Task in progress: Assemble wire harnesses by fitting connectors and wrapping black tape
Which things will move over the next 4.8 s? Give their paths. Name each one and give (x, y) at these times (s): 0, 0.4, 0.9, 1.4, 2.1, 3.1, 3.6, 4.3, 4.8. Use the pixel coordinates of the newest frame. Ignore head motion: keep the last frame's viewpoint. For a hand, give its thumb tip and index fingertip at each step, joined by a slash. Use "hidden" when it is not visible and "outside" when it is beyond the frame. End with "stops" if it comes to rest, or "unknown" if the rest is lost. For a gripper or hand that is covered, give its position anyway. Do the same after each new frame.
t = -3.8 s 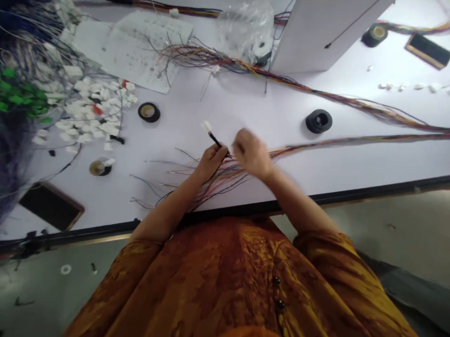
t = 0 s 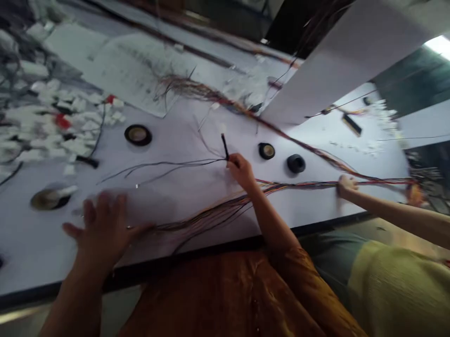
multicolored wire harness: (236, 201) (238, 202) (235, 202) (237, 203) (234, 206) (231, 205) (216, 214) (223, 200) (230, 198)
left hand: (144, 218)/(128, 200) (216, 193)/(217, 192) (213, 165)/(210, 164) (219, 169)/(214, 166) (199, 164)/(200, 164) (187, 172)/(187, 166) (166, 172)/(159, 158) (59, 166)/(61, 159) (95, 159)/(99, 155)
right hand: (225, 165)/(222, 163) (227, 163)/(224, 167) (223, 170)/(220, 171) (225, 171)/(222, 173) (223, 172)/(221, 175) (212, 168)/(212, 164) (178, 180)/(179, 182) (161, 170)/(160, 171) (165, 167)/(161, 168)

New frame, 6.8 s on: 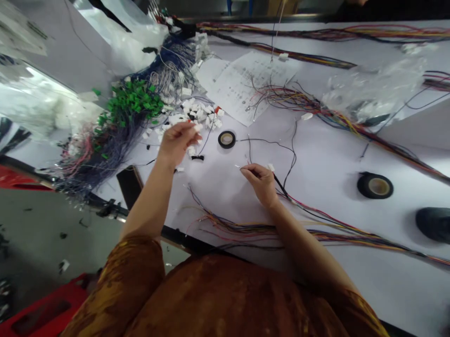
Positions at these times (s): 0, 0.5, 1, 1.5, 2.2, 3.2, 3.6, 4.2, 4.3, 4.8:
multicolored wire harness: (309, 234) (309, 235) (308, 232) (308, 232) (308, 231) (303, 236) (317, 239) (310, 232) (305, 239) (300, 225)
small white connector: (193, 124) (224, 172) (228, 175) (228, 177) (228, 174) (227, 174) (220, 173) (236, 160) stops
left hand: (197, 129)/(194, 126) (221, 175)/(223, 170) (226, 177)/(226, 173) (228, 172)/(227, 176) (226, 170)/(228, 174) (227, 172)/(228, 172) (233, 174)/(231, 177) (229, 225)/(234, 217) (219, 233)/(224, 229) (201, 200)/(202, 188)
right hand: (243, 170)/(242, 173) (238, 177)/(239, 181) (236, 178)/(235, 184) (239, 175)/(240, 179) (242, 173)/(244, 178) (236, 178)/(237, 183) (243, 183)/(242, 186) (359, 245)/(354, 240) (356, 249)/(351, 243) (344, 256)/(342, 241)

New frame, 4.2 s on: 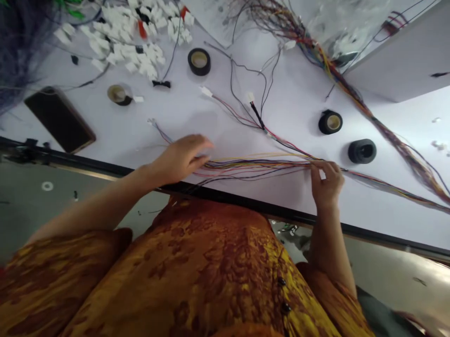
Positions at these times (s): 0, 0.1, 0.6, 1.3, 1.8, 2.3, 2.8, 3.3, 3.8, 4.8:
left hand: (207, 155)/(211, 149) (196, 167)/(201, 165) (172, 129)/(172, 117) (172, 156)/(182, 145) (195, 141)/(198, 141) (193, 147)/(193, 146) (193, 150)/(189, 152) (196, 152)/(195, 153) (196, 154)/(193, 152) (223, 156)/(214, 160)
right hand: (312, 166)/(309, 164) (309, 170)/(306, 168) (300, 178)/(300, 168) (298, 176)/(298, 168) (298, 176)/(297, 169) (299, 177)/(297, 169) (300, 177)/(297, 169) (303, 178)/(297, 175) (293, 175)/(289, 177) (336, 174)/(318, 167)

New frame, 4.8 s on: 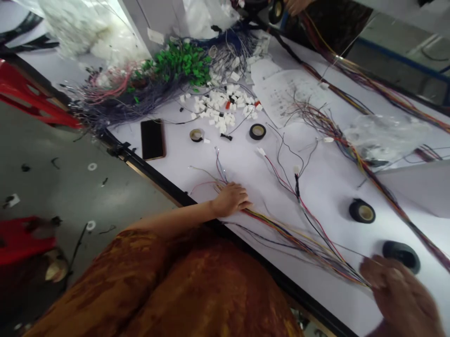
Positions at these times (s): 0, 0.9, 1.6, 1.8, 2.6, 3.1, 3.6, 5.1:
multicolored wire harness: (306, 245) (310, 232) (307, 229) (308, 228) (312, 233) (312, 233) (313, 233) (307, 233)
small black connector: (181, 110) hidden hidden (213, 123) (256, 161) (255, 161) (254, 162) (256, 153)
left hand: (252, 205)/(243, 204) (205, 117)/(208, 116) (182, 110)/(182, 109) (213, 123)/(213, 120) (255, 160)/(252, 157) (254, 161)/(250, 159) (254, 163)/(251, 158) (255, 156)/(257, 155)
right hand: (370, 274)/(349, 256) (255, 166)/(256, 169) (258, 166)/(256, 169) (259, 165)/(258, 165) (263, 169)/(263, 173) (262, 171)/(262, 175) (262, 171)/(262, 177) (273, 175)/(268, 175)

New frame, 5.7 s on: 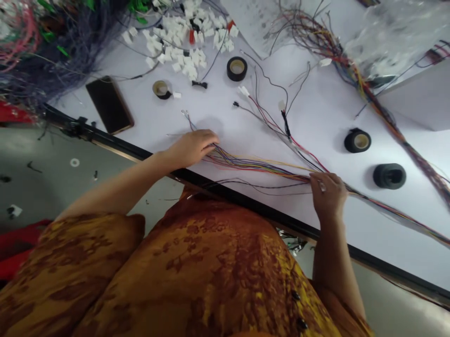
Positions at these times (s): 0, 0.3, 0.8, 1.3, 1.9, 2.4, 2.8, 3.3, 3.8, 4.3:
multicolored wire harness: (292, 173) (298, 178) (295, 175) (299, 179) (303, 182) (288, 190) (301, 185) (301, 180) (298, 178) (298, 172)
small white connector: hidden hidden hidden hidden hidden hidden hidden hidden (190, 38) (223, 72)
left hand: (216, 153)/(220, 150) (207, 153)/(214, 151) (202, 158)/(203, 160) (199, 161)/(200, 163) (265, 174)/(268, 175) (257, 181)/(258, 180) (230, 155)/(225, 157) (192, 61)/(194, 57) (186, 46)/(193, 48) (224, 74)/(224, 68)
right hand: (312, 178)/(308, 175) (253, 158)/(249, 154) (255, 146)/(252, 150) (246, 148)/(245, 152) outside (247, 125)/(249, 137) (245, 112)/(241, 118) (241, 117)/(242, 125) (241, 118)/(241, 126) (251, 109)/(252, 115)

